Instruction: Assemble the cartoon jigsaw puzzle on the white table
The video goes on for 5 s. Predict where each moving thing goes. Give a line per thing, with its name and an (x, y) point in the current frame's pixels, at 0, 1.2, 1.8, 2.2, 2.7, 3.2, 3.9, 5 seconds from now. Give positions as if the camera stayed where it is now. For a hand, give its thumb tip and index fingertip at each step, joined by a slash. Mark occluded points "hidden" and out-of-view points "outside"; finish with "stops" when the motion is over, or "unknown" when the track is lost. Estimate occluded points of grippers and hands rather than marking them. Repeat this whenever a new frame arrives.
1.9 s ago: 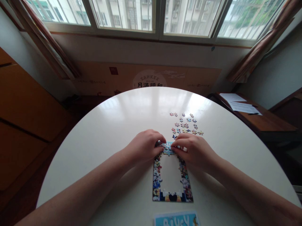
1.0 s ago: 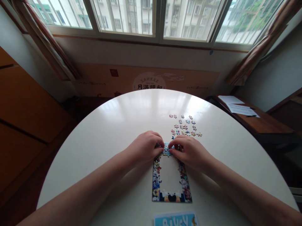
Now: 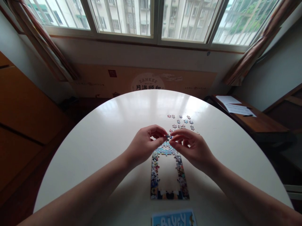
light blue jigsaw piece: (168, 137) (166, 147) (165, 148) stops
left hand: (167, 140)/(168, 139) (163, 147)/(165, 146) (163, 153)/(165, 148) (163, 153)/(165, 148) (157, 148)/(165, 153) (153, 142)/(161, 145) (153, 148)/(156, 146) (162, 142)/(154, 141)
right hand: (171, 145)/(170, 138) (172, 147)/(169, 150) (170, 149)/(167, 151) (170, 149)/(167, 152) (172, 154)/(169, 157) (179, 149)/(176, 153) (178, 150)/(173, 153) (174, 147)/(171, 149)

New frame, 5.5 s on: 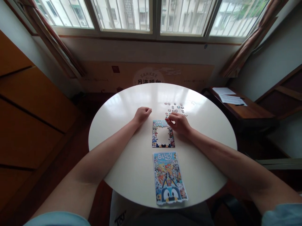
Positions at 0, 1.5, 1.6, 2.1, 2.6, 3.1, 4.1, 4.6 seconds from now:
left hand: (151, 110)/(147, 116) (150, 117)/(154, 119) (149, 117)/(154, 118) (147, 116)/(152, 117) stops
right hand: (167, 119)/(171, 124) (175, 117)/(180, 126) (174, 118)/(179, 127) (193, 102)/(190, 111) (198, 100)/(193, 107) (177, 114)/(174, 113) (174, 118)/(172, 116) (175, 118)/(172, 114)

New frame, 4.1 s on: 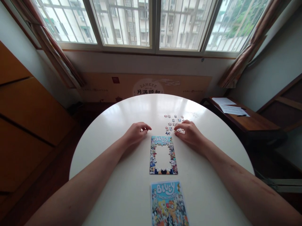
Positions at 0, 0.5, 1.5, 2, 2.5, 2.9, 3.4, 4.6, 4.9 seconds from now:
yellow patterned jigsaw piece: hidden hidden (174, 141) (167, 144) (165, 143) (161, 145) (156, 147) stops
left hand: (146, 130)/(151, 131) (146, 130)/(151, 131) (163, 135)/(162, 136) (169, 144)/(167, 147) (167, 144)/(164, 148) (154, 138)/(156, 138) (153, 147)/(156, 146) (156, 143)/(155, 142) (159, 144)/(153, 140)
right hand: (176, 133)/(174, 131) (178, 133)/(174, 129) (177, 143)/(173, 137) (170, 149)/(166, 143) (168, 149)/(165, 148) (164, 148)/(162, 149) (159, 150)/(157, 151) (172, 137)/(166, 140) (174, 139)/(168, 142)

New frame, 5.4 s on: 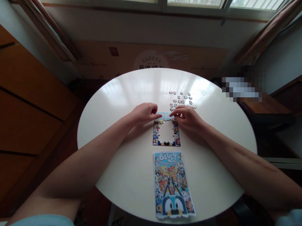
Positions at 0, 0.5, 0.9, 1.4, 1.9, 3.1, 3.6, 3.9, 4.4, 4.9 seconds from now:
left hand: (160, 116)/(153, 115) (153, 103)/(146, 107) (151, 101)/(145, 109) (148, 99)/(145, 110) (147, 95)/(141, 108) (145, 97)/(143, 108) (146, 96)/(143, 108) (147, 95)/(144, 109) (148, 95)/(145, 108) (150, 97)/(145, 110)
right hand: (176, 115)/(170, 117) (208, 91)/(205, 85) (211, 90)/(211, 84) (195, 101)/(190, 96) (191, 104)/(187, 102) (203, 93)/(203, 85) (181, 103)/(178, 102) (172, 102)/(172, 104) (171, 105)/(170, 104) (166, 107)/(164, 107)

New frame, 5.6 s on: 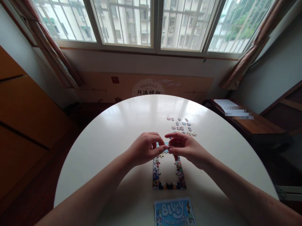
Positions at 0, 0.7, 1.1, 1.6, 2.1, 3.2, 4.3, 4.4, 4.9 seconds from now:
red and orange patterned jigsaw piece: (168, 148) (168, 145) (168, 146) (168, 147) (166, 150) (165, 155) (167, 156) stops
left hand: (166, 147)/(163, 152) (169, 149)/(169, 152) (165, 149)/(168, 146) (164, 150)/(165, 148) (164, 153)/(165, 150) (159, 154)/(162, 156) (155, 147)/(163, 151) (155, 147)/(164, 153) (158, 150)/(166, 157)
right hand: (168, 152)/(164, 138) (169, 147)/(168, 137) (169, 150)/(167, 135) (171, 149)/(168, 142) (170, 153)/(167, 154) (170, 157)/(166, 160) (170, 156)/(167, 158) stops

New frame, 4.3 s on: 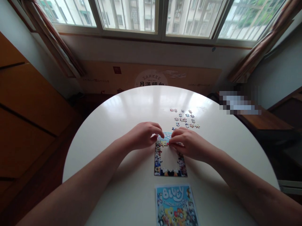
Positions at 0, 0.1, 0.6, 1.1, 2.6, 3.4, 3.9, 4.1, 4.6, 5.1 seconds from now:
left hand: (156, 135)/(164, 139) (156, 135)/(165, 141) (159, 138)/(167, 145) (154, 129)/(164, 137) (156, 136)/(158, 133) (157, 143)/(160, 130) (157, 142)/(160, 132) (157, 142)/(160, 132) (155, 121)/(154, 124) (150, 114)/(149, 127)
right hand: (172, 144)/(168, 146) (172, 144)/(169, 146) (174, 143)/(170, 146) (173, 144)/(169, 146) (186, 143)/(184, 145) (188, 155)/(195, 154) (185, 155)/(193, 153) (186, 154)/(195, 153) (184, 151)/(199, 150) (190, 123)/(196, 140)

